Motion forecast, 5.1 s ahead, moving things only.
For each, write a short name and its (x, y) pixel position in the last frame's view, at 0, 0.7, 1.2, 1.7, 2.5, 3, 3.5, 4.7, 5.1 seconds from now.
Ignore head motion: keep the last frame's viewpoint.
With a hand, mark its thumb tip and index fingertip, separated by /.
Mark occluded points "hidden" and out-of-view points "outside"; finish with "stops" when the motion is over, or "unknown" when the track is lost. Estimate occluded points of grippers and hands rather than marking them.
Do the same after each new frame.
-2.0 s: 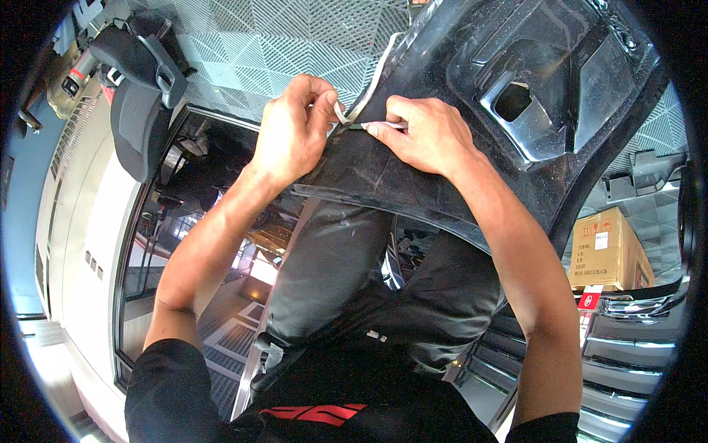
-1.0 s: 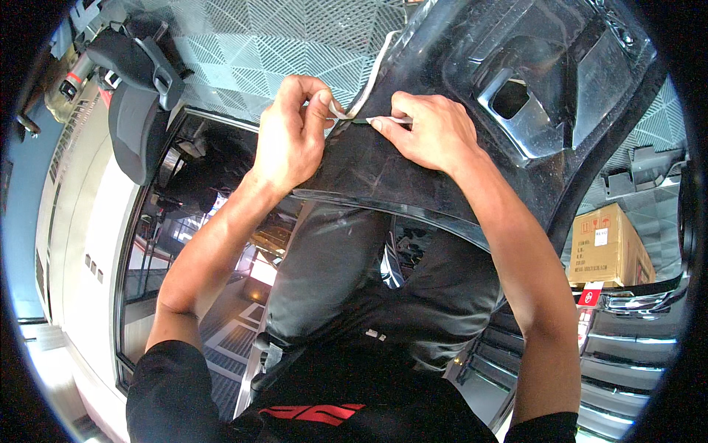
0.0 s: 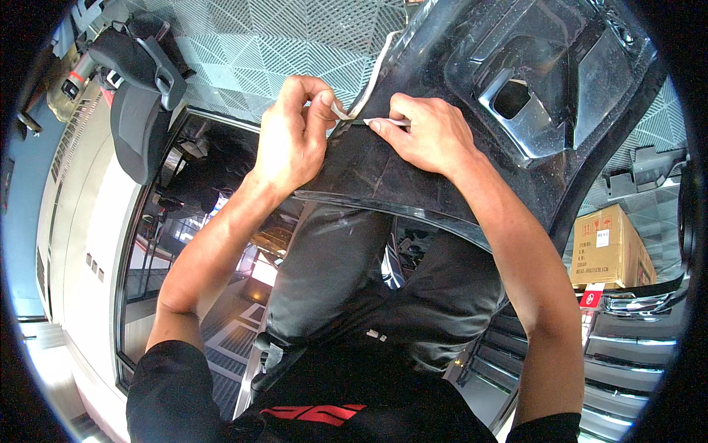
silver utility knife: (382, 122) (389, 116) (467, 88) (406, 101) (384, 120) (377, 119) (377, 130) (374, 152) (390, 137)
strip of white tape: (363, 97) (366, 94) (374, 72) (346, 67) (324, 68) (320, 65) (321, 59) (306, 55) (303, 56)
left hand: (329, 92)/(327, 95) (327, 84)/(327, 86) (384, 95)/(349, 94) (354, 85)/(341, 91) (335, 78)/(326, 88) (335, 74)/(324, 87) (335, 68)/(320, 78) (324, 59)/(314, 67) (321, 59)/(312, 71)
right hand: (375, 125)/(404, 124) (383, 119)/(410, 117) (467, 98)/(477, 99) (412, 116)/(408, 111) (393, 134)/(389, 111) (387, 134)/(383, 117) (385, 142)/(379, 124) (386, 162)/(375, 153) (398, 150)/(388, 130)

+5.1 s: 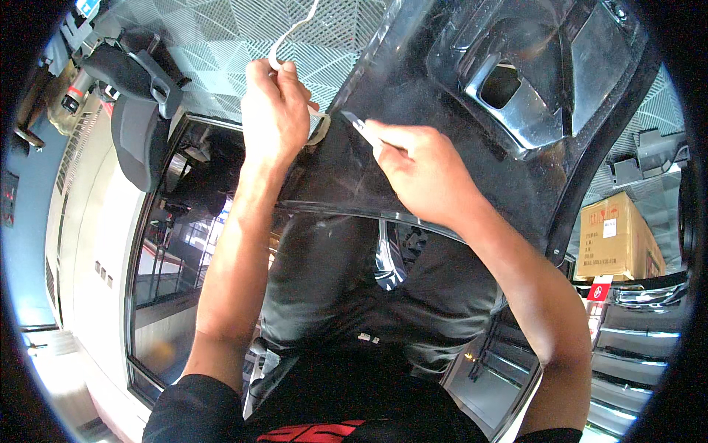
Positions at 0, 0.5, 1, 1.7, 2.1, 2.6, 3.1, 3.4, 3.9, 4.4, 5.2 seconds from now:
silver utility knife: (367, 134) (359, 132) (356, 135) (350, 159) (367, 134) (358, 134) (359, 132) (358, 134) (351, 138) (350, 143) (447, 118)
strip of white tape: (273, 60) (277, 56) (276, 56) (274, 53) (265, 47) (242, 39) (300, 112) (305, 69) (313, 108) (315, 111) (329, 80)
left hand: (290, 61)/(285, 73) (293, 60)/(288, 71) (294, 59)/(289, 70) (291, 59)/(282, 70) (279, 53)/(273, 59) (224, 61)/(216, 54) (292, 113)/(305, 119) (302, 91)/(314, 98) (356, 77)/(347, 86) (357, 78)/(348, 87) (346, 108)/(318, 136)
right hand: (376, 146)/(367, 127) (367, 143)/(362, 124) (363, 147)/(358, 130) (363, 167)/(352, 152) (381, 147)/(364, 131) (371, 147)/(362, 126) (371, 149)/(365, 131) (371, 150)/(361, 128) (365, 153)/(358, 131) (365, 159)/(355, 139) (457, 141)/(444, 114)

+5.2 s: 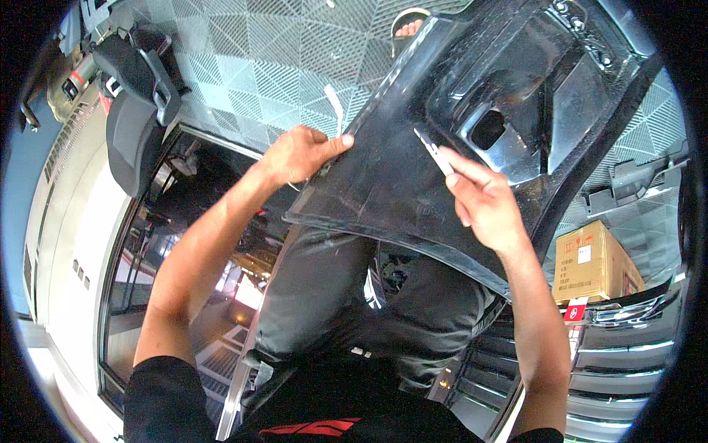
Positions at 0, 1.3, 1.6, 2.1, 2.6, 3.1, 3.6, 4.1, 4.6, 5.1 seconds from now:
silver utility knife: (438, 157) (491, 152) (496, 248) (119, 357) (502, 303) (526, 257) (548, 131) (527, 19) hidden hidden
strip of white tape: (337, 115) (266, 98) (334, 62) (315, 39) hidden hidden hidden hidden hidden hidden
left hand: (350, 143)/(319, 165) (219, 172)/(218, 163) (201, 244)/(203, 249) (253, 252)/(268, 199) unknown
right hand: (445, 177)/(436, 153) (524, 251)/(528, 224) unknown

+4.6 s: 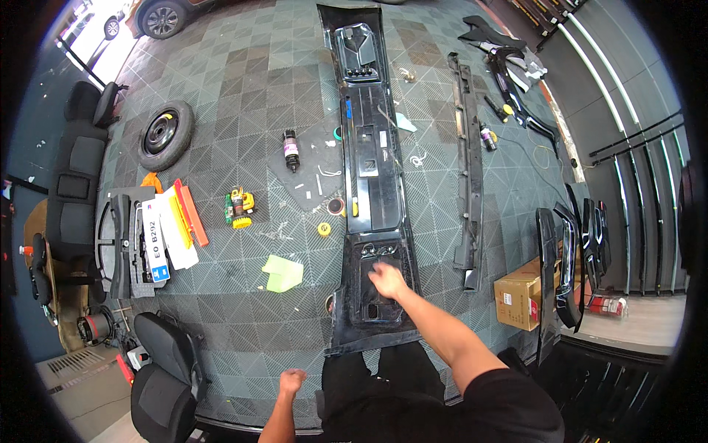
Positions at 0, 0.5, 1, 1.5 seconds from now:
black car bumper: (372, 181) (372, 181) (382, 185) (399, 185)
left hand: (301, 369)/(305, 369) (308, 341)/(308, 352) (333, 340)/(331, 347) (421, 348)/(413, 354)
right hand: (372, 274)/(377, 269) (450, 337)/(452, 333) (548, 342)/(543, 337) unknown

